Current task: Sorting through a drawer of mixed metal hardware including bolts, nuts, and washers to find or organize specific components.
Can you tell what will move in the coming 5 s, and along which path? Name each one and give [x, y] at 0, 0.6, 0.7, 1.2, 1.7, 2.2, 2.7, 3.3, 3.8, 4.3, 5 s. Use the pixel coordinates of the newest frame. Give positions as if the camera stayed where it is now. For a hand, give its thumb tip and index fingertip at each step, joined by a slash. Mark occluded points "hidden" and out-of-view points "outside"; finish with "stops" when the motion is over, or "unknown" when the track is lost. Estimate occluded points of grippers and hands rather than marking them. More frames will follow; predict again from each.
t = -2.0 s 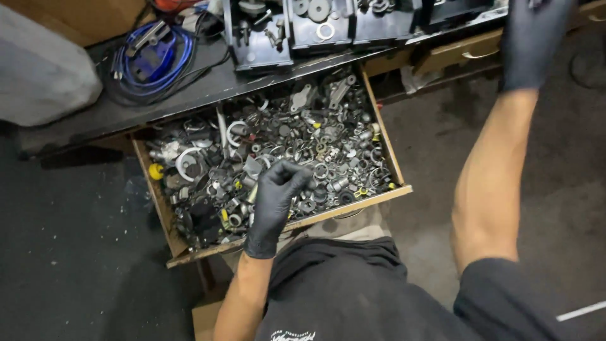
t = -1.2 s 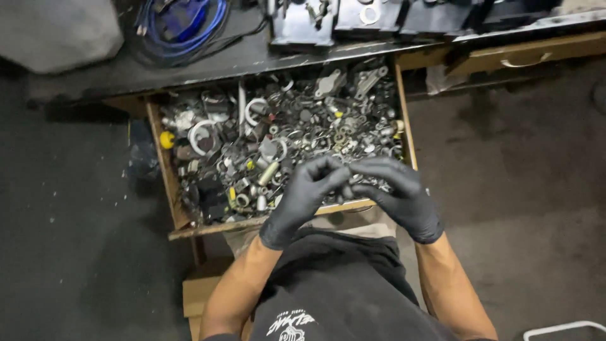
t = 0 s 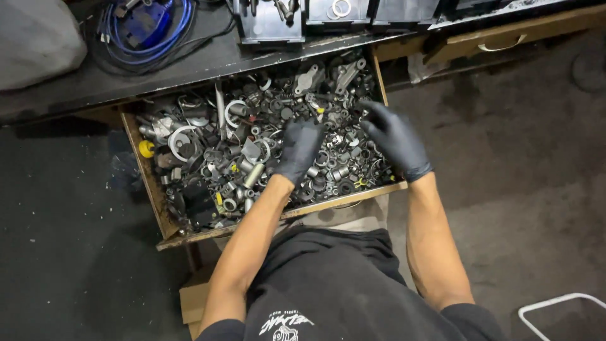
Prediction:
small brass ring: hidden [327, 146] [330, 151] [368, 129] hidden hidden hidden hidden hidden hidden hidden
left hand: [327, 142]/[325, 139] [324, 150]/[322, 135] [329, 158]/[326, 139] [347, 152]/[351, 132] [319, 150]/[326, 141] [323, 108]/[330, 104] [339, 120]/[336, 116] [308, 132]/[311, 120] [318, 115]/[319, 112] [316, 137]/[319, 124] [321, 109]/[329, 93]
right hand: [359, 127]/[355, 106] [329, 150]/[326, 136] [333, 152]/[332, 141] [374, 130]/[378, 120] outside [391, 112]/[393, 100] [345, 129]/[344, 113] [358, 19]/[373, 8] [350, 118]/[346, 100] [387, 106]/[390, 93] [422, 84]/[423, 64]

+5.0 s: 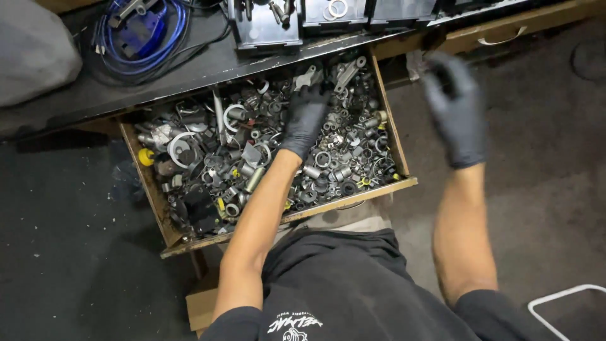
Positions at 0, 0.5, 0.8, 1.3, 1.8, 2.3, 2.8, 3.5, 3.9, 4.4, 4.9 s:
cast metal bracket with holes: [348, 73] [348, 73] [348, 73] [348, 73] [351, 67] [348, 114] [465, 84] [444, 98] hidden hidden hidden
left hand: [324, 104]/[332, 88] [346, 129]/[347, 112] [342, 145]/[341, 127] [338, 106]/[341, 92] [344, 90]/[339, 74] [327, 93]/[336, 107] [365, 114]/[373, 86] [428, 128]/[428, 94] [355, 143]/[357, 133] [340, 89]/[333, 83] [362, 109]/[356, 85]
right hand: [428, 75]/[428, 54] [351, 116]/[350, 106] [496, 28]/[509, 21] [447, 59]/[450, 46] [375, 98]/[373, 85] [361, 120]/[356, 102] [464, 112]/[455, 107] [441, 126]/[436, 111] outside [415, 91]/[413, 83] [363, 108]/[363, 85]

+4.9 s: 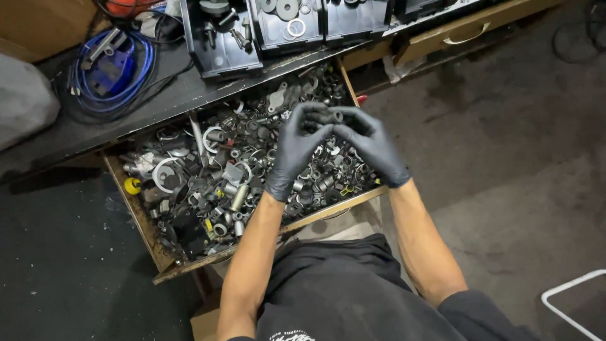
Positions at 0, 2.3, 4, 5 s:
large dark round disc: [308, 85] [308, 85] [308, 85] [315, 129]
left hand: [334, 126]/[324, 105] [348, 178]/[343, 160] [273, 167]/[265, 145] [307, 132]/[309, 129]

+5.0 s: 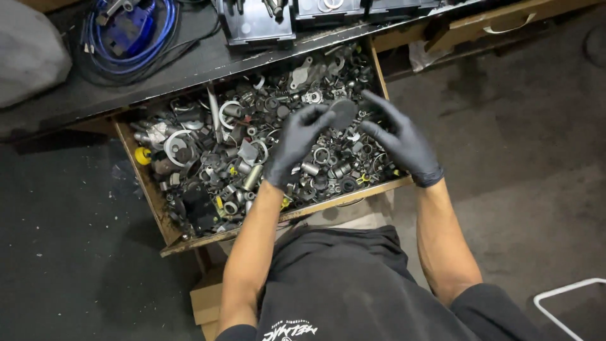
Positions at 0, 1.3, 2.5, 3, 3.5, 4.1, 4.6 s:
oval metal flange plate: [301, 74] [301, 74] [349, 92] [379, 9] hidden hidden hidden
large dark round disc: [342, 113] hidden hidden outside stops
crumpled grey plastic bag: hidden hidden [311, 77] [315, 76] [320, 75] [294, 132] [305, 134]
left hand: [334, 116]/[335, 113] [324, 126]/[317, 95] [308, 122]/[298, 91] [298, 104]/[305, 86] [305, 96]/[300, 96] [297, 167]/[290, 165] [295, 144]/[300, 136]
right hand: [361, 124]/[359, 95] [369, 111]/[366, 103] [345, 104]/[349, 83] [387, 16]/outside outside [320, 136]/[306, 114] [344, 65]/[343, 62]

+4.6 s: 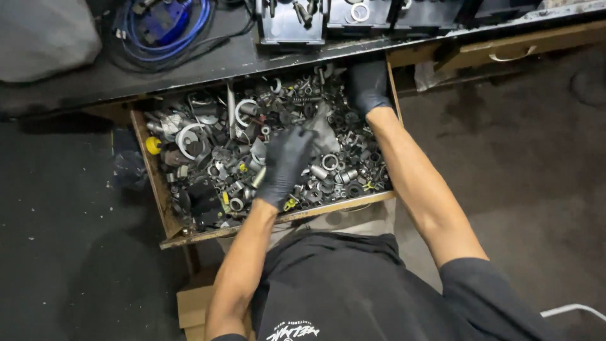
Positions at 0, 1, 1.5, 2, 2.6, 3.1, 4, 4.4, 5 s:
crumpled grey plastic bag: [322, 133] [241, 135] stops
left hand: [312, 141]/[317, 134] [308, 158]/[311, 151] [329, 149]/[319, 113] [323, 124]/[324, 107] [344, 104]/[340, 93] [317, 120]/[305, 88] [341, 91]/[342, 83] [342, 82]/[340, 76] [339, 94]/[333, 91]
right hand: [359, 73]/[359, 71] [402, 129]/[387, 120] [411, 30]/[409, 6] unknown

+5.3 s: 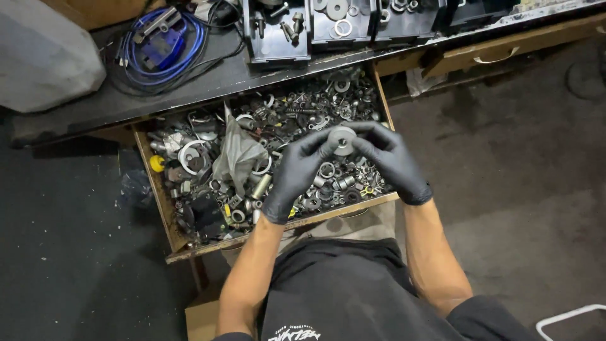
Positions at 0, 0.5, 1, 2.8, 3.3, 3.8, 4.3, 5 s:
large silver washer: [342, 141] [368, 100] [336, 20] stops
left hand: [334, 140]/[337, 128] [317, 158]/[306, 125] [326, 138]/[319, 122] [324, 88]/[326, 93] [285, 56]/[275, 29] [293, 110]/[296, 106] [288, 106]/[290, 107] [261, 76]/[256, 70]
right hand: [352, 137]/[347, 122] [365, 98]/[366, 90] [371, 83]/[370, 69] [385, 97]/[385, 76] [368, 110]/[368, 95] [332, 110]/[330, 108] [323, 12]/[328, 0] [308, 117]/[306, 112]

